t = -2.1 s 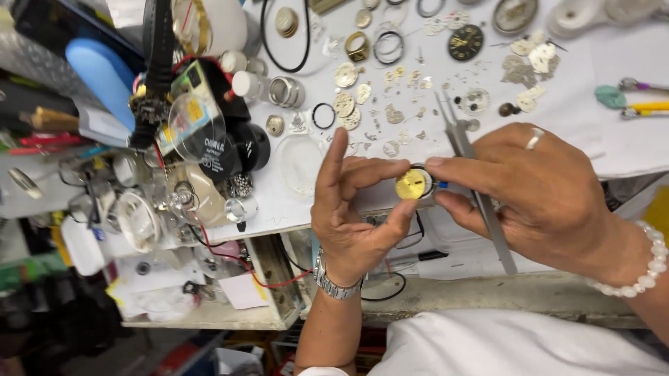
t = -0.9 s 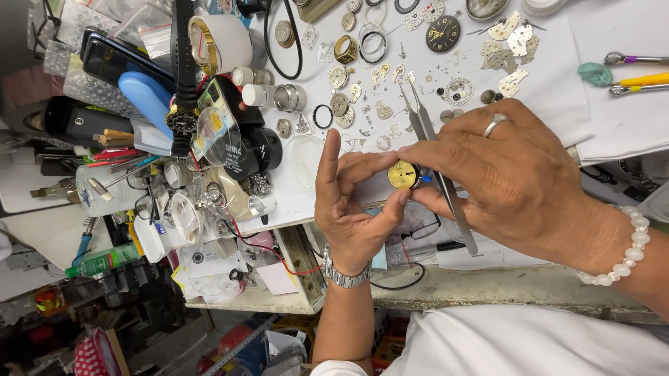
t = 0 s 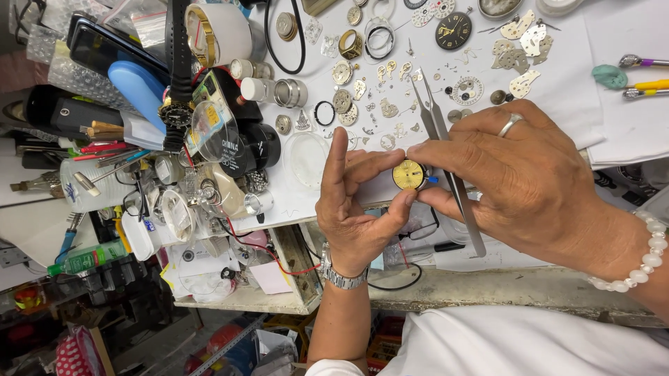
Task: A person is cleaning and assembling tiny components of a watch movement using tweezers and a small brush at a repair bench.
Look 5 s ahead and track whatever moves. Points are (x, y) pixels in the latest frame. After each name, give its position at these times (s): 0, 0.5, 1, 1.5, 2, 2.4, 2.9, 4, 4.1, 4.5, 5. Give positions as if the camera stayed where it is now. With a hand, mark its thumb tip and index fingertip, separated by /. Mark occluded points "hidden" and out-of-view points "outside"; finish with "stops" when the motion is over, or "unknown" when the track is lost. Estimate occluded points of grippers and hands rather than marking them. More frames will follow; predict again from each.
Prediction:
steel tweezers: (451, 169) (457, 169) (460, 168) (459, 164) (523, 172) (533, 167) (526, 218) (499, 243) (499, 245) (499, 249) (494, 247)
gold watch dial: (408, 174) (408, 173) (406, 174) (400, 175) (398, 178) (395, 195) (386, 184) (400, 177) (400, 177) (404, 177) (406, 177)
watch movement in black holder with blue crown: (413, 173) (412, 172) (405, 173) (401, 174) (390, 179) (386, 195) (377, 186) (394, 178) (394, 178) (398, 178) (404, 177)
left hand: (414, 189)/(337, 135) (414, 189)/(337, 135) (409, 187)/(337, 138) (405, 185)/(336, 143) (419, 195)/(335, 139) (417, 201)/(333, 165) (408, 193)/(318, 152) (414, 192)/(329, 136) (416, 191)/(328, 137) (414, 191)/(330, 136) (415, 193)/(338, 130)
right hand: (412, 177)/(420, 147) (417, 188)/(428, 150) (420, 186)/(425, 153) (419, 188)/(423, 154) (474, 175)/(485, 134) (493, 164)/(508, 136) (502, 205)/(515, 177) (471, 222)/(459, 210) (470, 222)/(457, 211) (467, 223)/(453, 215) (454, 217)/(442, 213)

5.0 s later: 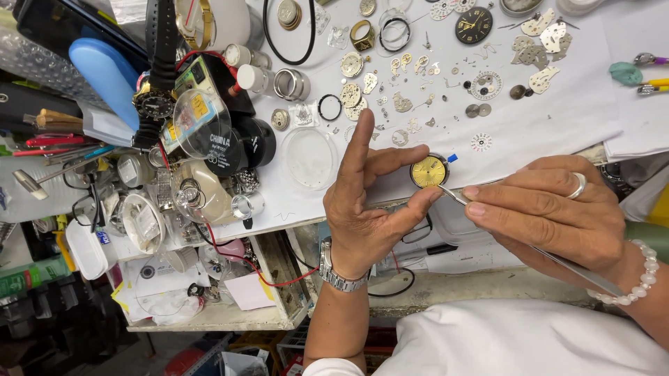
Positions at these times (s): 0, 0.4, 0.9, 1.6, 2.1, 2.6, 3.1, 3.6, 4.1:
steel tweezers: (529, 240) (531, 240) outside outside (559, 220) (552, 222) (545, 221) (617, 201) (533, 210)
gold watch dial: (428, 171) (430, 172) (488, 157) (588, 83) stops
watch movement in black holder with blue crown: (431, 170) (435, 169) (442, 178) (425, 179) (415, 179) (409, 176) (402, 178) (410, 171) (378, 179)
left hand: (439, 188)/(363, 118) (441, 188)/(366, 116) (495, 164)/(464, 93) (573, 136)/(554, 3) (450, 184)/(347, 122) (449, 197)/(348, 123) (439, 200)/(346, 125) (438, 178)/(350, 123) (400, 265)/(272, 172)
right hand: (481, 211)/(473, 206) (482, 210)/(473, 204) outside outside (525, 200)/(536, 187) (510, 197)/(512, 190) (505, 199)/(506, 191) (576, 173)/(587, 158) (511, 195)/(501, 184)

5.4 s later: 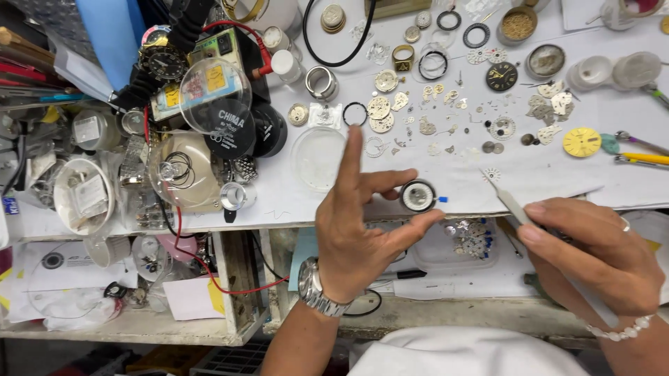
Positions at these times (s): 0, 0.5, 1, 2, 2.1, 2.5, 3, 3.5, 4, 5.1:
steel tweezers: (550, 249) (572, 246) (665, 206) (609, 237) (596, 243) (583, 242) (578, 241) (577, 240) (573, 241) (556, 250)
watch movement in black holder with blue crown: (418, 195) (452, 181) stops
small round perforated silver plate: hidden (496, 159) (520, 158) (500, 162) (487, 169) (477, 174) (473, 171) (472, 171) (467, 173) (446, 186)
left hand: (442, 210)/(352, 140) (475, 196)/(412, 112) (476, 205)/(408, 119) (472, 214)/(401, 121) (468, 212)/(400, 123) (460, 199)/(399, 126) (463, 200)/(405, 125) stops
right hand: (535, 233)/(528, 231) (553, 229)/(556, 234) (632, 194)/(637, 190) (577, 232)/(601, 224) (560, 233)/(570, 237) (569, 255)/(560, 239) (543, 231)/(558, 243) (543, 228)/(555, 238) (539, 233)/(551, 239) (533, 244)/(530, 245)

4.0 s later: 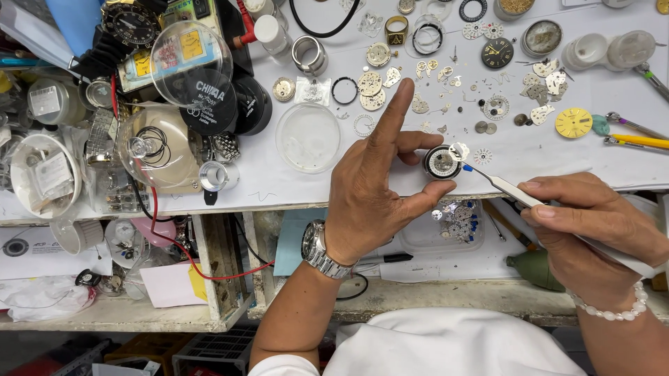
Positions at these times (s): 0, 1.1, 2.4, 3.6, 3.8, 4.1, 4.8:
steel tweezers: (560, 219) (544, 228) (558, 219) (551, 218) (557, 222) (553, 227) (546, 212)
watch movement in black holder with blue crown: (442, 162) (440, 162) (441, 165) (426, 159) (427, 159) (430, 160) (434, 162)
small round perforated silver plate: (458, 151) (439, 162) (438, 165) (432, 155) (435, 155) stops
left hand: (455, 178)/(403, 97) (450, 177)/(398, 96) (456, 179)/(399, 99) (439, 168)/(393, 86) (441, 168)/(393, 85) (445, 167)/(395, 87) (449, 172)/(398, 90)
right hand: (526, 212)/(539, 218) (521, 223)/(519, 223) (519, 203)/(535, 202) (525, 195)/(534, 196) (525, 202)/(535, 199) (523, 206)/(529, 203) (521, 189)/(529, 190)

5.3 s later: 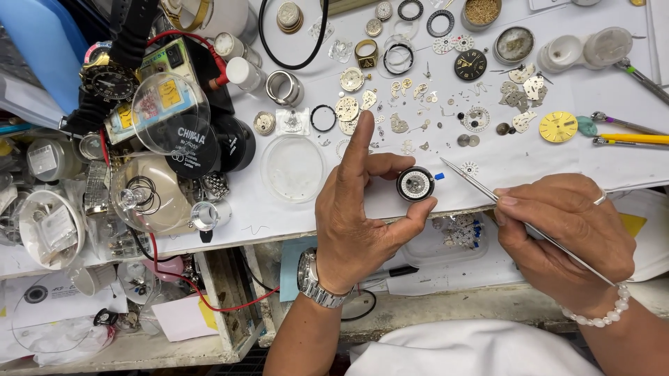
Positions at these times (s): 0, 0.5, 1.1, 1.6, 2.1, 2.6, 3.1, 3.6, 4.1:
steel tweezers: (528, 222) (552, 226) (522, 232) (521, 232) (528, 231) (514, 232) stops
watch movement in black holder with blue crown: (415, 184) (406, 188) (401, 190) stops
small round perforated silver plate: (415, 184) (406, 188) (401, 190) stops
left hand: (431, 194)/(363, 123) (436, 202)/(353, 129) (430, 195)/(355, 136) (429, 196)/(354, 134) (429, 195)/(354, 135) (429, 199)/(352, 139) (432, 197)/(358, 137) (431, 198)/(355, 137) (432, 200)/(352, 138)
right hand: (505, 200)/(506, 203) (527, 221)/(534, 220) (494, 214)/(503, 222) (497, 211)/(501, 217) (509, 229)/(514, 219) (492, 225)/(499, 218) (492, 212)/(497, 218) stops

